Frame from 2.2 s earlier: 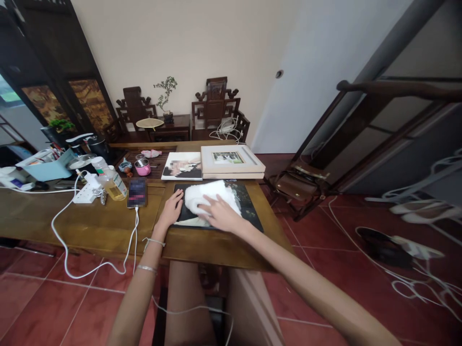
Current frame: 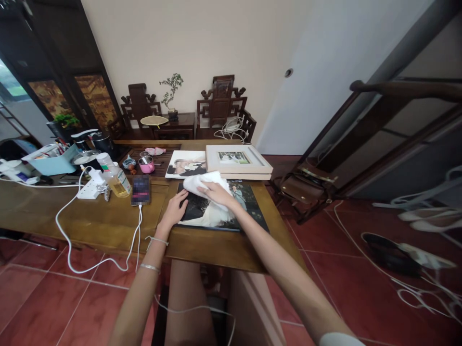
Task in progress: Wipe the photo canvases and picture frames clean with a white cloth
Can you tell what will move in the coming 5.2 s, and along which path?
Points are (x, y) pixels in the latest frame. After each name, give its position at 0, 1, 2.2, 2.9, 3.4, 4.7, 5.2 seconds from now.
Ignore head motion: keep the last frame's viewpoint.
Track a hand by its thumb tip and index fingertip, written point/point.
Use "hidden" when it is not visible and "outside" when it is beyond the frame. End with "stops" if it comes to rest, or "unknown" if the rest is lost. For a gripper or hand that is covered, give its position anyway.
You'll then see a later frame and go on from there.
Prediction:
white cloth: (206, 185) (244, 184) (248, 210) (230, 197) (225, 193) (219, 218) (214, 196)
left hand: (188, 200)/(192, 193) (188, 200)/(192, 193) (189, 199)/(193, 193) (188, 200)/(192, 193) (189, 200)/(193, 193) (188, 200)/(192, 193) (182, 192)/(188, 188)
right hand: (198, 187)/(196, 183) (238, 193)/(233, 189) (247, 228)/(244, 229) (223, 208)/(218, 206) (217, 203)/(212, 201) (216, 240)/(208, 238) (200, 208)/(196, 203)

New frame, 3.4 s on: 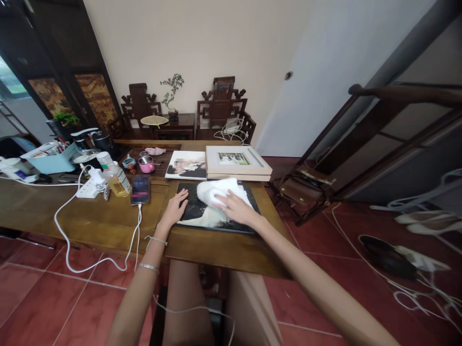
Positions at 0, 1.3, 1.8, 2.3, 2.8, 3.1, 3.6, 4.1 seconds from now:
white cloth: (223, 193) (218, 219) (212, 196) (228, 203) (215, 219) (221, 193) (213, 185) (239, 222)
left hand: (187, 200)/(192, 193) (187, 200)/(191, 193) (181, 193)/(187, 189) (188, 199)/(191, 192) stops
right hand: (216, 204)/(211, 201) (214, 241)/(207, 238) (198, 208)/(195, 203) (221, 214)/(216, 212) (210, 238)/(204, 238) (210, 199)/(208, 197) (209, 185)/(208, 181) (240, 245)/(235, 246)

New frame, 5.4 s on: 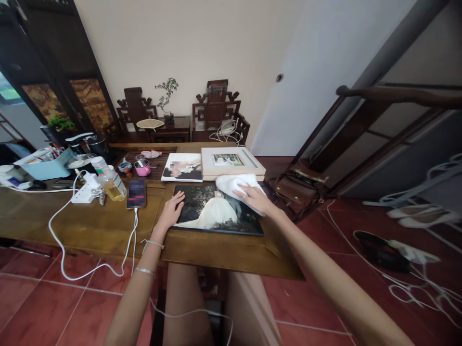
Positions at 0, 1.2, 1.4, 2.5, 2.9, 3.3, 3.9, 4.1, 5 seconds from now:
white cloth: (238, 187) (217, 226) (220, 201) (198, 209) (220, 206) (193, 187) (238, 219) (234, 219) (243, 214)
right hand: (234, 192)/(231, 190) (220, 253)/(212, 253) (216, 213)/(210, 210) (194, 232)/(185, 229) (215, 218)/(210, 215) (186, 190)/(184, 187) (237, 239)/(231, 239) (237, 239)/(231, 234) (248, 230)/(242, 226)

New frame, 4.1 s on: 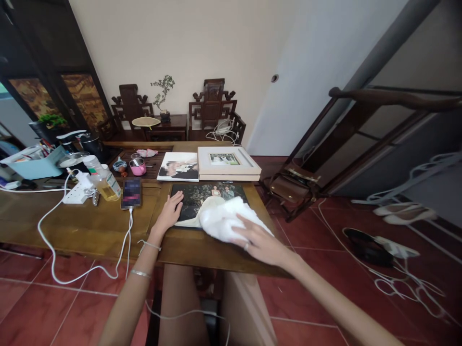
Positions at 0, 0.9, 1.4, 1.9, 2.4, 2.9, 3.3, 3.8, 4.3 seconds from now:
white cloth: (230, 219) (239, 213) (238, 211) (219, 187) (215, 227) (206, 188) (214, 216) (198, 212) (204, 192)
left hand: (182, 202)/(187, 195) (183, 203)/(187, 195) (183, 202)/(187, 195) (183, 203)/(188, 195) (183, 202)/(187, 194) (181, 202)/(185, 193) (181, 202)/(186, 194) (175, 195)/(183, 190) (184, 203)/(189, 197)
right hand: (233, 239)/(227, 234) (244, 230)/(237, 226) (239, 228)/(235, 228) (211, 197)/(208, 195) (216, 248)/(208, 249) (195, 199)/(192, 196) (212, 232)/(205, 230) (194, 237)/(188, 235) (194, 195)/(192, 194)

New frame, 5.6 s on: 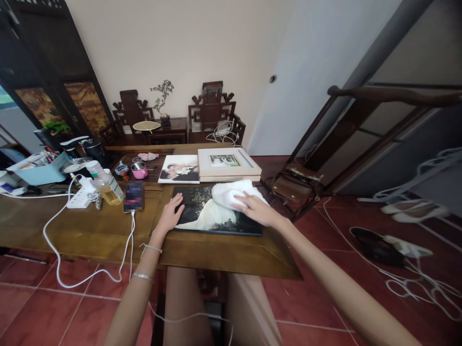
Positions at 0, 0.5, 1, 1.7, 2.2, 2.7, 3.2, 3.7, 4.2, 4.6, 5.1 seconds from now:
white cloth: (236, 194) (244, 222) (240, 190) (230, 208) (219, 220) (215, 188) (218, 223) (210, 195) (224, 203) (197, 211) (236, 204)
right hand: (234, 207)/(230, 204) (244, 244)/(242, 245) (237, 194)/(232, 195) (229, 223)/(224, 219) (218, 241)/(212, 240) (206, 199)/(204, 197) (216, 244)/(211, 242) (200, 208)/(197, 206) (214, 214)/(210, 210) (191, 231)/(185, 230) (226, 211)/(223, 208)

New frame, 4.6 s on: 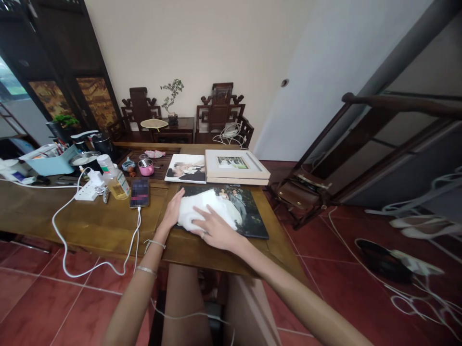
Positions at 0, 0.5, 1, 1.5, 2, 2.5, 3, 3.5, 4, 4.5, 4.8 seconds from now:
white cloth: (204, 210) (243, 205) (203, 187) (243, 203) (244, 196) (251, 223) (240, 189) (230, 228) (228, 192) (217, 204) (216, 189)
left hand: (180, 195)/(187, 191) (190, 204)/(194, 197) stops
right hand: (196, 230)/(191, 228) (233, 212)/(229, 209) (196, 189)/(194, 189) (240, 218)/(236, 217) (242, 205)/(238, 206) (250, 242)/(248, 243) (234, 196)/(231, 198) (228, 248)/(223, 248) (216, 202)/(215, 204) (209, 216)/(205, 214) (203, 197)/(202, 196)

